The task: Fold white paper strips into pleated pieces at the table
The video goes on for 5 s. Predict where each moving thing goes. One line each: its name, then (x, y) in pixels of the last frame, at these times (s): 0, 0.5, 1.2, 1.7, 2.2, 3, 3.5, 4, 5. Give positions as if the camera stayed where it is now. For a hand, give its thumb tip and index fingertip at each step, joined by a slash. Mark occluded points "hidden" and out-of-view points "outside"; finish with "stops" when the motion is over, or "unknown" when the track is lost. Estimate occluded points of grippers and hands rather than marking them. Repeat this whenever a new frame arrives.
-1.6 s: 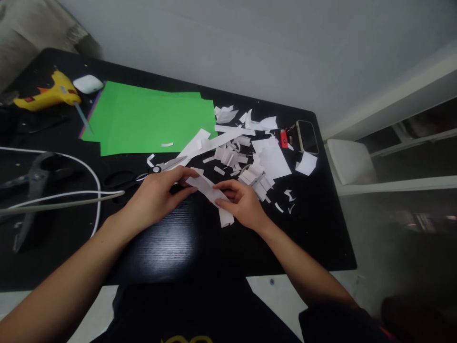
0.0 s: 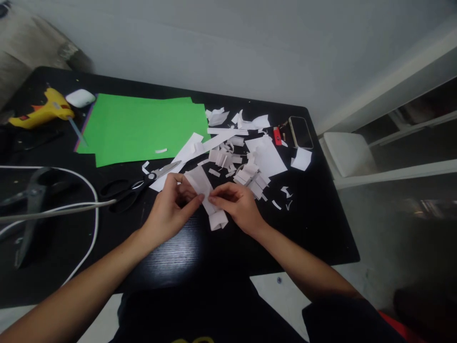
creased white paper strip: (208, 197) (209, 193) (208, 196) (206, 198) (206, 199) (208, 195) (209, 211) (205, 214) (204, 208)
left hand: (202, 196)/(190, 186) (206, 198)/(204, 193) (203, 199)/(206, 195) (203, 198)/(207, 196) (203, 198)/(202, 190) (205, 196)/(203, 192) (199, 196)/(204, 198) (201, 199)/(205, 191) (209, 199)/(203, 199)
right hand: (208, 200)/(212, 196) (209, 199)/(211, 193) (210, 199)/(212, 192) (211, 199)/(210, 195) (213, 197)/(212, 196) (209, 199)/(215, 185) (212, 198)/(211, 197) (208, 198)/(214, 195) (211, 193)/(213, 193)

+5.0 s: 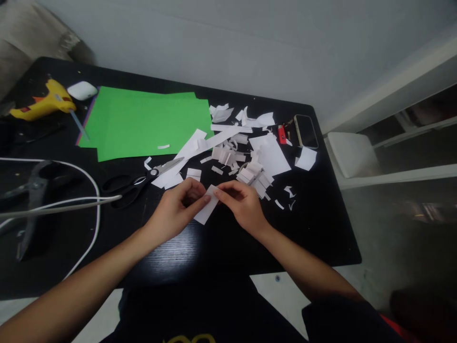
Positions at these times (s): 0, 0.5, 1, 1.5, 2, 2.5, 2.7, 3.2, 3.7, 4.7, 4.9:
creased white paper strip: (206, 206) (206, 211) (206, 215) (205, 217) (206, 224) (203, 220) (201, 222) (205, 224) (205, 227) (215, 217) (210, 220)
left hand: (211, 197)/(205, 197) (211, 197)/(207, 199) (209, 196)/(206, 201) (207, 196)/(205, 202) (208, 201)/(208, 207) (206, 198)/(205, 204) (208, 201)/(207, 205) (201, 203)/(202, 207) (203, 206)/(203, 210) (196, 200)/(197, 204) (201, 203)/(207, 196)
right hand: (213, 191)/(215, 191) (211, 193)/(213, 194) (210, 196)/(212, 198) (212, 197)/(215, 199) (212, 203)/(215, 203) (210, 201)/(216, 202) (207, 206)/(214, 205) (208, 207)/(214, 205) (207, 211)/(213, 208) (218, 197)/(222, 198) (214, 198)/(218, 200)

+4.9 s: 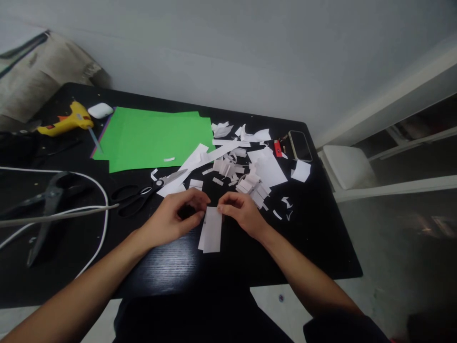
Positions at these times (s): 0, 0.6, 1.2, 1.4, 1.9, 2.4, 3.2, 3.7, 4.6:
creased white paper strip: (211, 229) (207, 213) (211, 204) (212, 204) (211, 207) (207, 218) stops
left hand: (203, 212)/(209, 205) (206, 202)/(206, 198) (208, 205)/(208, 199) (209, 206)/(208, 199) (207, 204)/(210, 203) (208, 203)/(207, 201) (214, 209)/(210, 205) (213, 208)/(212, 206) (210, 206)/(207, 206)
right hand: (215, 208)/(219, 209) (214, 206)/(216, 203) (214, 207)/(215, 200) (215, 206)/(215, 198) (215, 205)/(215, 205) (214, 204)/(218, 202) (213, 203)/(214, 203) (213, 203)/(214, 203) (214, 202)/(217, 202)

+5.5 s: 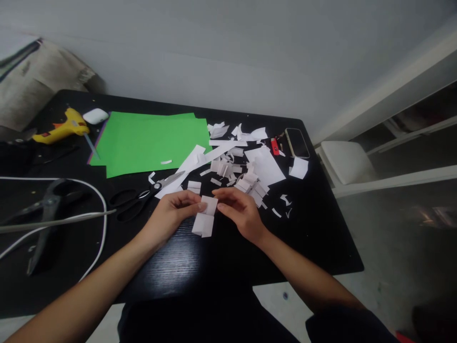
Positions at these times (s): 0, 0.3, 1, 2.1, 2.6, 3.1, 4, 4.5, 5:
creased white paper strip: (205, 216) (204, 217) (204, 218) (210, 223) (211, 221) (212, 222) (212, 220) (210, 228) (207, 226)
left hand: (209, 205)/(204, 204) (209, 204)/(205, 204) (208, 207)/(204, 205) (210, 213)/(203, 216) (209, 213)/(203, 215) (209, 213)/(205, 215) (209, 211)/(206, 214) (211, 210)/(209, 216) (208, 207)/(206, 213)
right hand: (217, 205)/(214, 195) (216, 206)/(213, 198) (216, 206)/(213, 199) (219, 206)/(210, 205) (220, 203)/(211, 204) (213, 205)/(214, 206) (216, 202)/(218, 203) (210, 212)/(213, 213) (210, 209)/(214, 208)

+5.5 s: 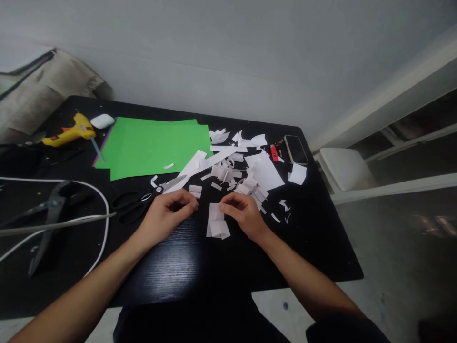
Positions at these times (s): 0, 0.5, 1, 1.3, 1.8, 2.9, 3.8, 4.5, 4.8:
creased white paper strip: (217, 220) (207, 216) (207, 208) (208, 208) (209, 207) (215, 213) (213, 213) (206, 206) (203, 210)
left hand: (200, 205)/(198, 209) (202, 204)/(202, 209) (205, 204)/(205, 205) (207, 204)/(204, 207) (196, 199)/(191, 177) (198, 202)/(197, 192) (205, 217)/(205, 210) (204, 208)/(199, 208) (206, 212)/(202, 210)
right hand: (216, 208)/(219, 209) (214, 208)/(215, 207) (214, 209)/(214, 207) (212, 213)/(219, 192) (211, 214)/(218, 197) (217, 217)/(216, 205) (217, 215)/(217, 208) (213, 213)/(212, 204) (215, 211)/(211, 211)

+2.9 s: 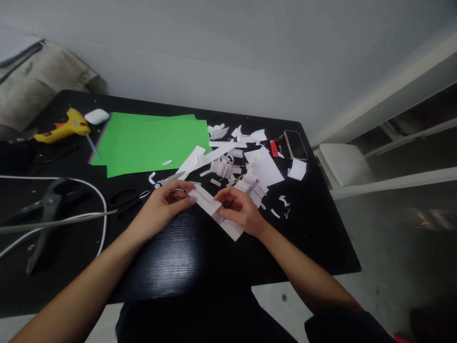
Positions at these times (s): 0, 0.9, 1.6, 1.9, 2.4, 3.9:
creased white paper strip: (215, 210) (213, 209) (206, 203) (202, 206) (199, 199) (202, 196)
left hand: (198, 198)/(196, 188) (205, 214)/(205, 206) (203, 204)/(199, 205) (206, 208)/(202, 207) (206, 207)/(204, 204) (200, 207)/(208, 205)
right hand: (217, 213)/(216, 201) (217, 212)/(216, 204) (213, 209)/(211, 200) (215, 208)/(211, 207) (210, 210)/(210, 203) (210, 207)/(214, 197)

